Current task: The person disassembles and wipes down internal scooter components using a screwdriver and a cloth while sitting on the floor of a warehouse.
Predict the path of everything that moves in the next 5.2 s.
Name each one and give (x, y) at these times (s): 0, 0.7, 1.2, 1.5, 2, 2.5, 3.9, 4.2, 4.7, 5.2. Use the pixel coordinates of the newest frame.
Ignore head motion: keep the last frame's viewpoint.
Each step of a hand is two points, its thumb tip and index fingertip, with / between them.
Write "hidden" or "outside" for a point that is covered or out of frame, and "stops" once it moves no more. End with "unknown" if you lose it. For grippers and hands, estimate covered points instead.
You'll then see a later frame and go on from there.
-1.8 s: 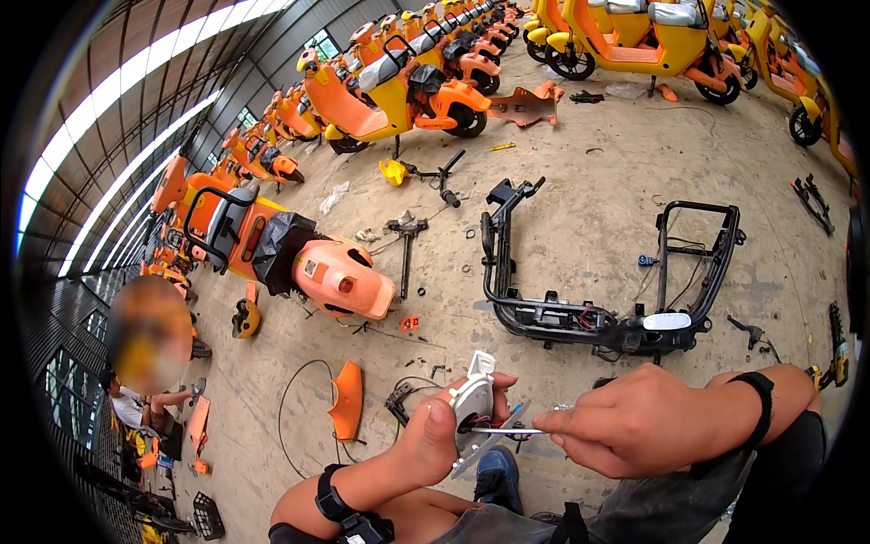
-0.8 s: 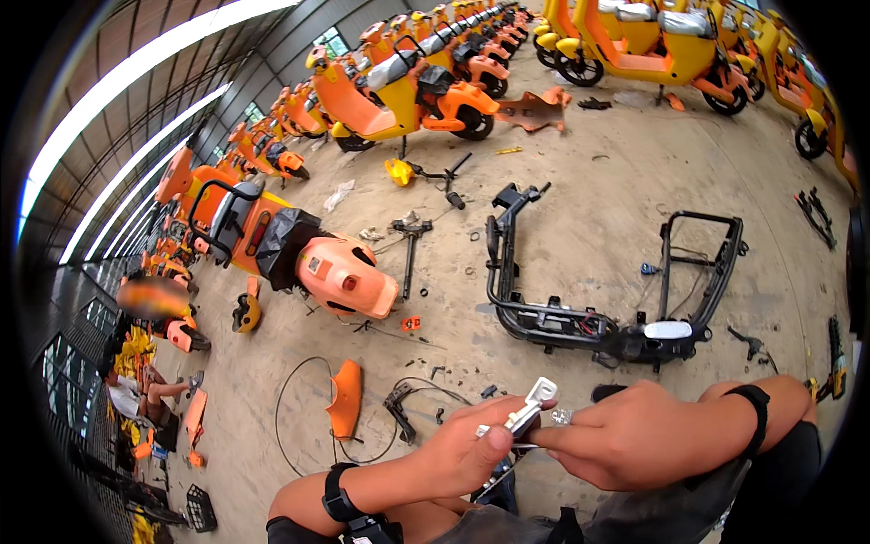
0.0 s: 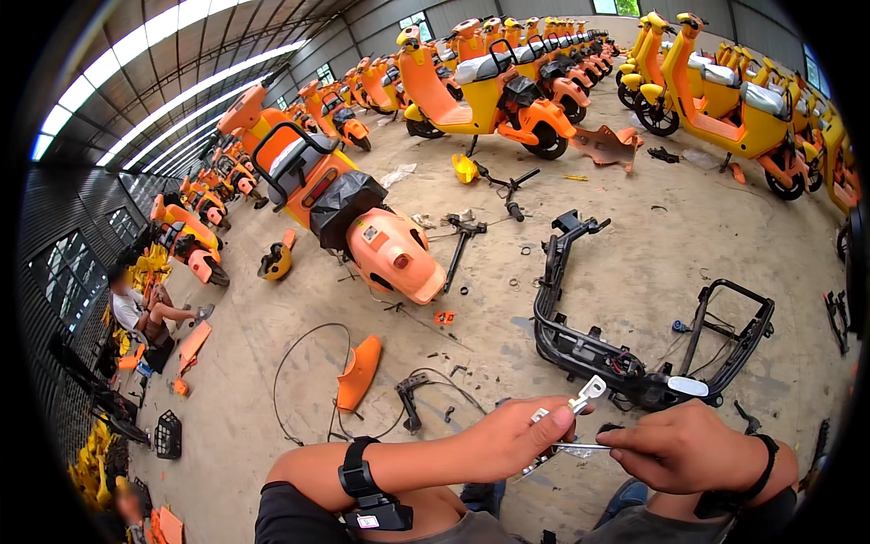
white lamp housing with LED board: (560, 422) (562, 421) (561, 418) (564, 419) (558, 413) (547, 402) (550, 403) (552, 400) (595, 448) (635, 391)
screwdriver: (593, 446) (595, 447) (591, 445) (592, 445) (595, 442) (598, 429) (649, 330) (657, 325) (672, 317) (687, 307)
left hand: (567, 407)/(581, 420) (569, 409)/(589, 413) (569, 407)/(588, 412) (570, 407)/(587, 413) (560, 398)/(582, 407) (536, 378)/(572, 389) (542, 353)/(579, 380) (543, 347)/(581, 374) (600, 413)/(618, 454) (503, 450)/(603, 489)
right hand: (620, 461)/(603, 443) (619, 461)/(603, 442) (615, 460)/(601, 442) (612, 459)/(599, 443) (621, 456)/(607, 438) (631, 448)/(620, 428) (632, 352)/(623, 388) (689, 414)/(631, 415) (634, 404)/(624, 409) (644, 336)/(642, 364)

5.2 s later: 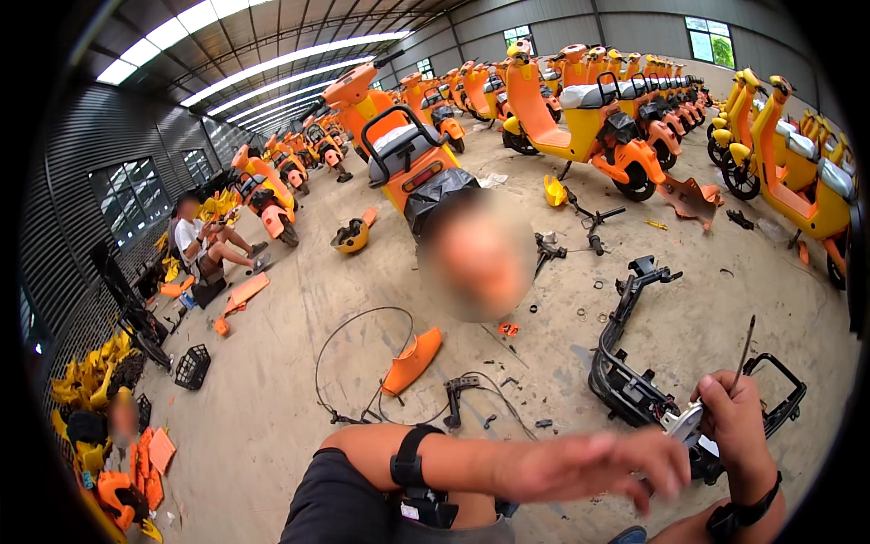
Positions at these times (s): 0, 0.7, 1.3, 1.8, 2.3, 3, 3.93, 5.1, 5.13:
white lamp housing with LED board: (684, 427) (657, 446) (659, 447) (654, 444) (670, 460) (647, 457) (628, 401) (631, 410) (634, 410)
screwdriver: (742, 360) (732, 367) (729, 371) (721, 369) (748, 372) (702, 393) (685, 372) (678, 388) (683, 386)
left hand: (606, 433)/(666, 484) outside outside (622, 479)/(647, 540) (644, 470)/(642, 466) (621, 483)/(618, 468) (618, 393)/(626, 398) (627, 398)/(641, 406) (629, 402)/(641, 409)
right hand: (703, 379)/(695, 404) (695, 388)/(688, 411) (688, 391)/(680, 412) (682, 390)/(675, 412) (702, 394)/(683, 419) (672, 406)/(649, 425) (668, 387)/(641, 409) (655, 423)/(635, 434) (659, 420)/(638, 430)

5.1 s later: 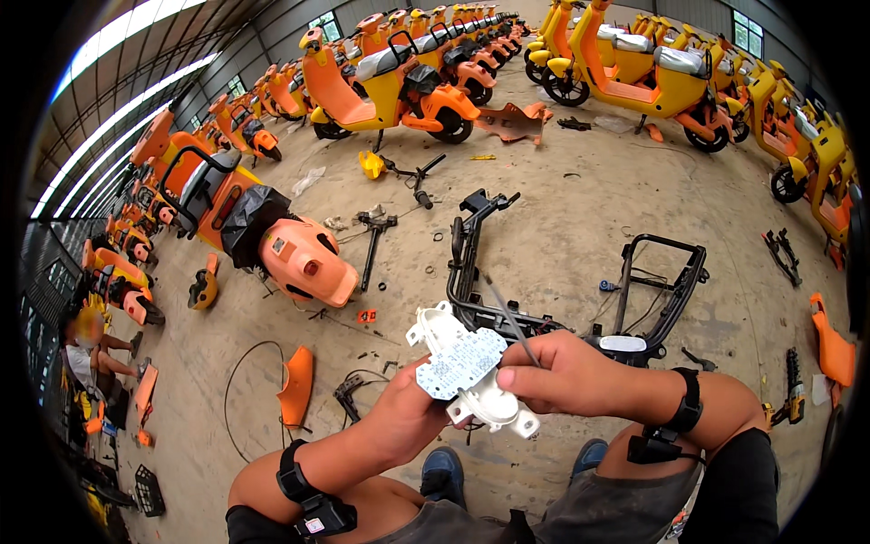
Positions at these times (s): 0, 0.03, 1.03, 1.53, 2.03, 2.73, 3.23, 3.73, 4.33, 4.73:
white lamp housing with LED board: (469, 371) (473, 369) (450, 341) (442, 339) (389, 319) (392, 432) (465, 390) (492, 430) (474, 415) (475, 422)
screwdriver: (515, 328) (521, 323) (512, 313) (519, 286) (451, 286) (488, 303) (505, 302) (533, 398) (478, 426) (496, 410)
left hand: (452, 363)/(486, 359) (457, 367)/(487, 362) (452, 366)/(468, 368) (457, 359)/(464, 386) (404, 335)/(412, 339) (410, 448)/(415, 433) (483, 406)/(486, 400) (501, 446)/(506, 438) (484, 431)/(486, 416) (472, 440)/(482, 420)
right hand: (500, 377)/(491, 391) (504, 371)/(492, 386) (513, 343)/(500, 381) (510, 310)/(521, 348) (450, 304)/(464, 322) (502, 320)/(510, 317) (515, 318)/(527, 315) (548, 403)/(556, 396) (500, 425)/(502, 417) (519, 410)/(523, 401)

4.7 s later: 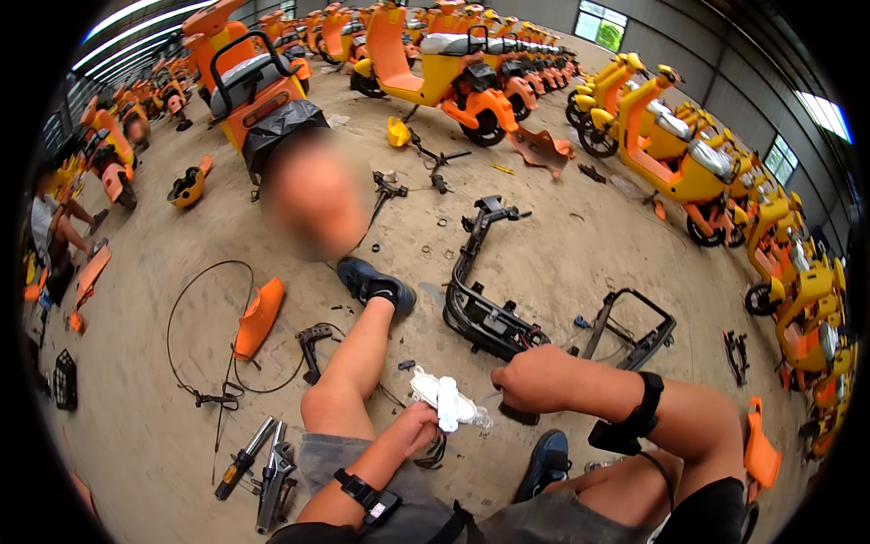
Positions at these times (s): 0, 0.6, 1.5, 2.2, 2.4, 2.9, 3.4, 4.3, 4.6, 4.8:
white lamp housing with LED board: (447, 401) (443, 408) (468, 426) (480, 424) (482, 425) (480, 424) (472, 424) (470, 425) stops
left hand: (440, 418)/(454, 401) (440, 428)/(447, 413) (480, 442)/(473, 419) (471, 424)/(480, 427) (473, 433)/(480, 430) (475, 437)/(477, 426) (466, 424)/(484, 421) (479, 431)/(483, 421) stops
right hand: (513, 395)/(515, 389) (486, 400)/(482, 391) (474, 421)/(489, 418) (488, 407)/(491, 404) (492, 409)/(495, 407) (484, 407)/(496, 414) (463, 400)/(483, 422) (468, 401)/(474, 409) stops

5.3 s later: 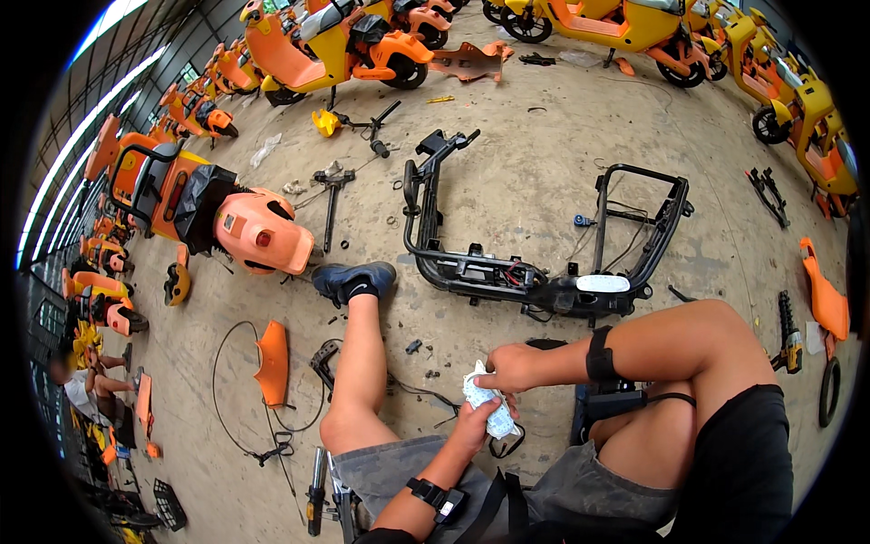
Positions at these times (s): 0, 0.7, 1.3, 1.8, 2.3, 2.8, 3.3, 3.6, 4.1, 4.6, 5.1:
left hand: (498, 401)/(506, 393) (508, 404)/(507, 386) (513, 414)/(510, 392) (501, 399)/(508, 391) stops
right hand: (478, 383)/(501, 385) (478, 378)/(502, 377) (482, 385)/(504, 377) (483, 384)/(504, 376) (486, 384)/(510, 379) (484, 381)/(508, 378) (485, 379)/(514, 381) (486, 384)/(513, 381) (486, 383)/(512, 379) (481, 362)/(504, 363) (487, 385)/(496, 371)

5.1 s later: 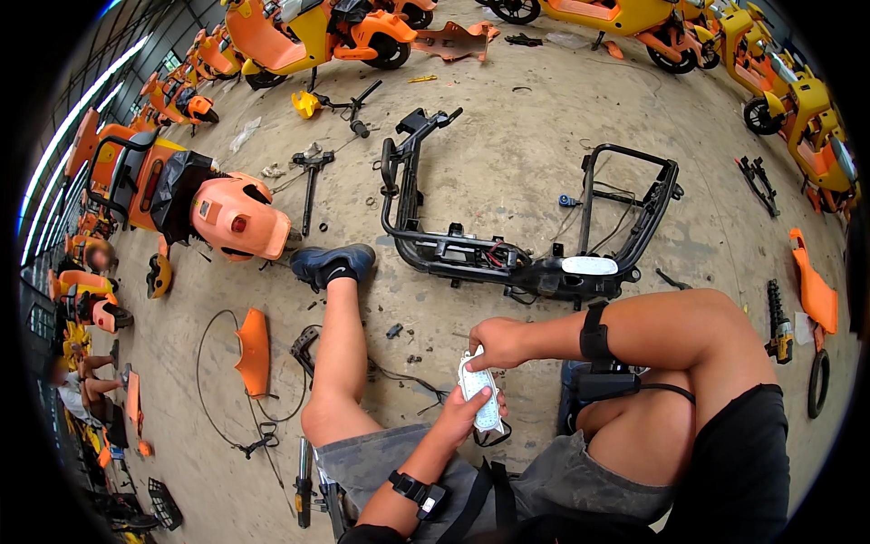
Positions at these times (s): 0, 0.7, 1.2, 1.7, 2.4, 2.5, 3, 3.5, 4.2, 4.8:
white lamp housing with LED board: (480, 390) (478, 392) (478, 391) (472, 385) (461, 379) (462, 378) (465, 375) (466, 375) (454, 367) (448, 365)
screwdriver: (469, 339) (468, 337) (471, 338) (505, 339) (469, 340) (469, 340) (467, 345) (461, 348) (448, 336) (465, 354)
left hand: (488, 388)/(492, 379) (489, 387)/(491, 384) (489, 386)/(490, 385) (479, 378)/(480, 380) (470, 375)/(469, 374) (472, 376)/(470, 373) (472, 380)/(462, 385) (473, 384)/(464, 387) (461, 379)/(452, 363) (454, 372)/(449, 372)
right hand: (469, 371)/(478, 356) (471, 371)/(482, 356) (474, 361)/(486, 350) (515, 350)/(518, 345) (468, 325)/(483, 331) (467, 326)/(481, 330) (466, 327)/(481, 332) (464, 352)/(478, 345) (475, 379)/(475, 369) (472, 393)/(477, 384)

